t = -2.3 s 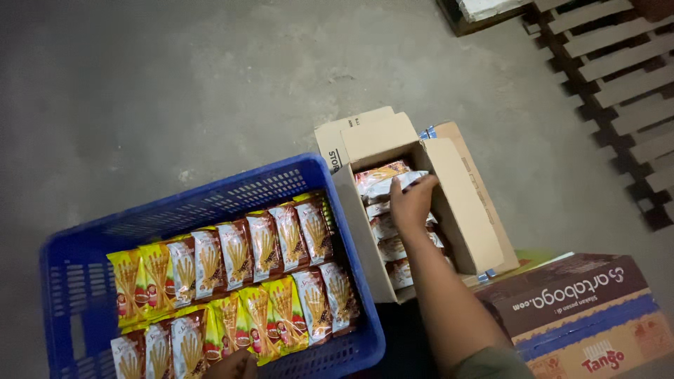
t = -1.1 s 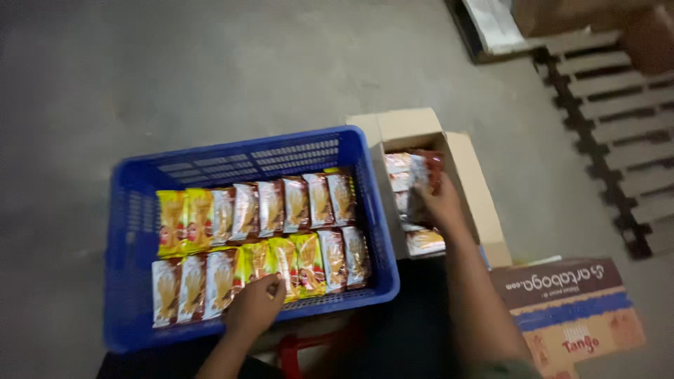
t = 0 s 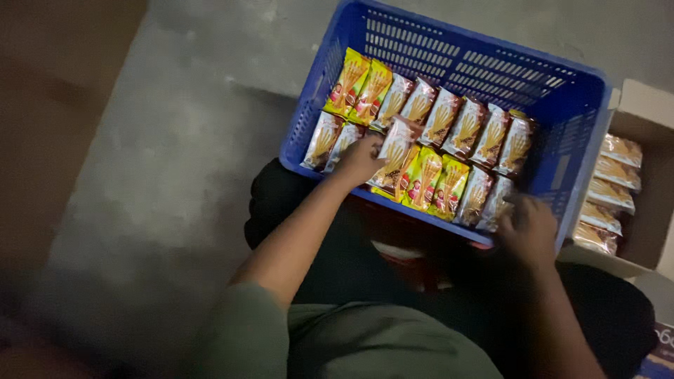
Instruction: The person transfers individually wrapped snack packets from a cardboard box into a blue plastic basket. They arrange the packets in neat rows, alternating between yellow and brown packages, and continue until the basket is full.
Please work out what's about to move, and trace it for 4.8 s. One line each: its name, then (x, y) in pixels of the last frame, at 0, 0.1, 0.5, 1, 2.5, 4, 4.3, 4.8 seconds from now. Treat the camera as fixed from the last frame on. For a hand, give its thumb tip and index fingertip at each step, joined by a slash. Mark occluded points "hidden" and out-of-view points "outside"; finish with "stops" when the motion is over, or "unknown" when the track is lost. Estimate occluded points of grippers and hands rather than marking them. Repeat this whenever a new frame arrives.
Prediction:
brown and white snack packet: (394, 154) (395, 159) (397, 165) (393, 168) stops
brown and white snack packet: (610, 196) (610, 196) (610, 196) (610, 196) (592, 189) (521, 183) (467, 183) (394, 120)
left hand: (387, 162)/(383, 150) (389, 166)/(384, 156) (378, 169)/(381, 165) (380, 175)/(397, 158) (438, 205)/(430, 210) (483, 202)/(483, 193) (459, 182)/(450, 184) (400, 114)/(391, 121)
right hand: (505, 216)/(507, 201) (507, 215)/(506, 204) (510, 215)/(508, 208) (507, 216)/(508, 211) (614, 193)/(599, 213) (556, 194)/(567, 195) (497, 211)/(509, 203) (518, 209)/(519, 202)

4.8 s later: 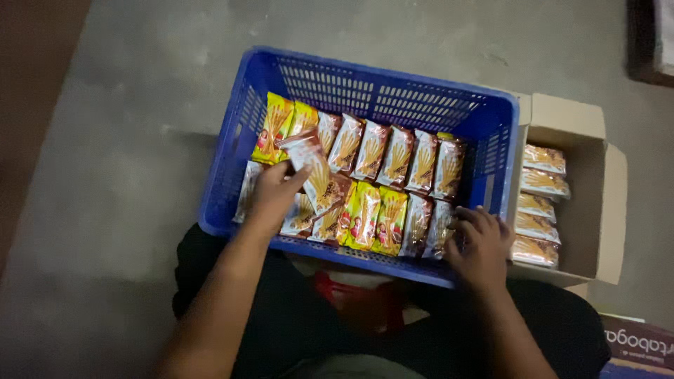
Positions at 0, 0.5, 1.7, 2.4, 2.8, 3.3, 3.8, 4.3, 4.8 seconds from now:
brown and white snack packet: (313, 168) (351, 208) (358, 218) (361, 209) stops
brown and white snack packet: (537, 206) (537, 206) (537, 206) (537, 206) (537, 206) (537, 206) (539, 205) (590, 231) (447, 246)
left hand: (314, 165)/(308, 171) (353, 201)/(343, 193) (352, 237)/(358, 196) (397, 259)/(391, 251) (403, 252)/(395, 251) (396, 245)/(392, 252) (399, 244)/(393, 253) (402, 248)/(394, 253) (442, 272)/(439, 251)
right hand: (453, 238)/(453, 231) (472, 235)/(469, 235) (474, 234)/(474, 233) (496, 237)/(492, 233) (578, 244)/(570, 238) (556, 247)/(550, 240) (563, 244)/(562, 243) (612, 248)/(614, 253) (474, 263)/(476, 264)

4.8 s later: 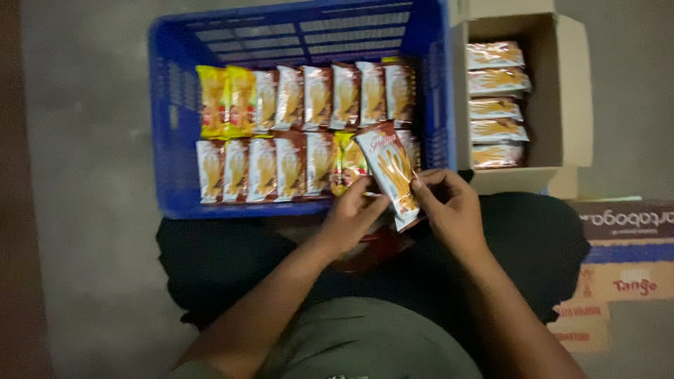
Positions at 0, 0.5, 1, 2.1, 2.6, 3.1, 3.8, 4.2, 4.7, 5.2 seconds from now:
brown and white snack packet: (390, 174) (352, 160) (350, 166) (344, 158) stops
brown and white snack packet: (497, 131) (497, 131) (497, 131) (497, 131) (497, 131) (497, 131) (482, 136) (488, 132) (497, 147) (550, 101)
left hand: (384, 200)/(382, 181) (346, 172)/(337, 163) (342, 181)/(334, 160) (400, 213)/(400, 194) unknown
right hand: (414, 183)/(419, 184) (427, 172)/(430, 153) (432, 173)/(430, 158) (430, 171)/(427, 157) (429, 172)/(426, 157) (533, 138)/(528, 135) (509, 128)/(501, 132) (515, 124)/(514, 123) (522, 149)/(523, 129) (583, 123)/(591, 122)

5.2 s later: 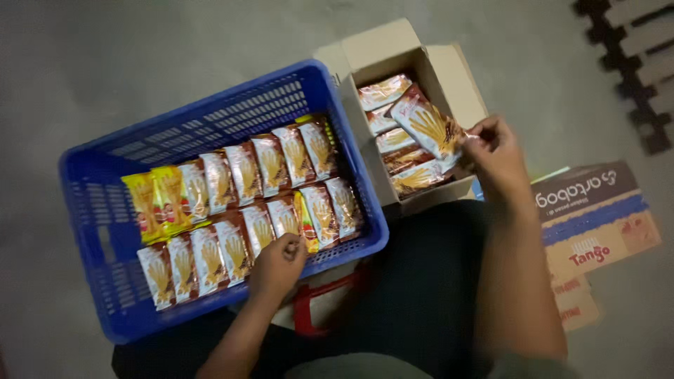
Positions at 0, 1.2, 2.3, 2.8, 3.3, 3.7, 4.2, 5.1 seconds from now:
brown and white snack packet: (430, 127) (299, 216) (317, 218) (315, 218) (313, 217) (316, 223) stops
left hand: (306, 243)/(304, 245) (294, 229)/(292, 227) (308, 239)/(304, 214) (315, 242)/(303, 206) (310, 248)/(303, 226) (290, 247)/(291, 253) (302, 202)/(301, 185) (295, 231)/(293, 216)
right hand: (462, 139)/(469, 135) (353, 218)/(356, 197) (357, 216)/(359, 200) (356, 214)/(360, 202) (356, 215)/(357, 202) (359, 211)/(358, 197) stops

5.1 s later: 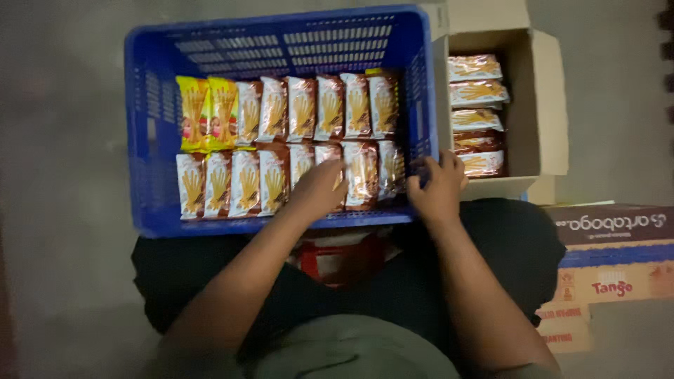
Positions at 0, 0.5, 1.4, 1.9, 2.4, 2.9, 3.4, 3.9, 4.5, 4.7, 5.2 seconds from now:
brown and white snack packet: (478, 93) (478, 93) (470, 94) (475, 90) (479, 100) (376, 168) (366, 156) (389, 176) stops
left hand: (349, 182)/(348, 167) (345, 199)/(344, 198) (330, 213)/(336, 218) (341, 199)/(342, 200) (351, 196)/(347, 197) (338, 166)/(342, 169) (356, 140)/(353, 149) (382, 155)/(379, 143) (394, 188)/(394, 149) (392, 192)/(391, 152) (390, 184)/(384, 153)
right hand: (417, 180)/(417, 167) (458, 146)/(455, 134) (488, 87)/(502, 105) (505, 85)/(512, 92) (500, 117)/(526, 103) (405, 188)/(412, 171) (421, 171)/(435, 156) stops

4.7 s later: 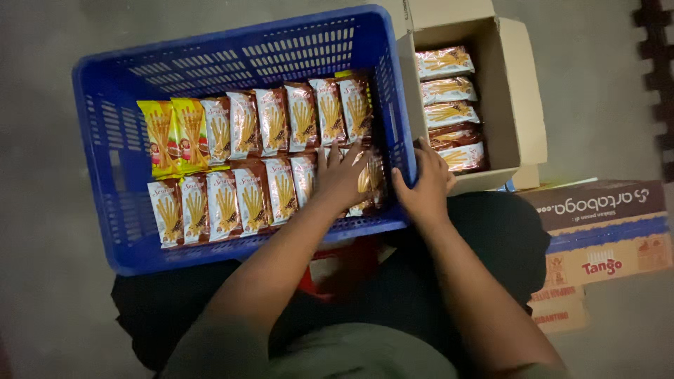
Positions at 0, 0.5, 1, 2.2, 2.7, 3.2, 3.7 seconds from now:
left hand: (372, 196)/(366, 155) (368, 189)/(359, 156) (322, 207)/(325, 190) (325, 211)/(320, 218) unknown
right hand: (393, 170)/(409, 153) (393, 169)/(407, 155) (395, 166)/(408, 154) (452, 80)/(450, 84) (466, 66)/(456, 77) (468, 60)/(453, 71) (468, 52)/(473, 34)

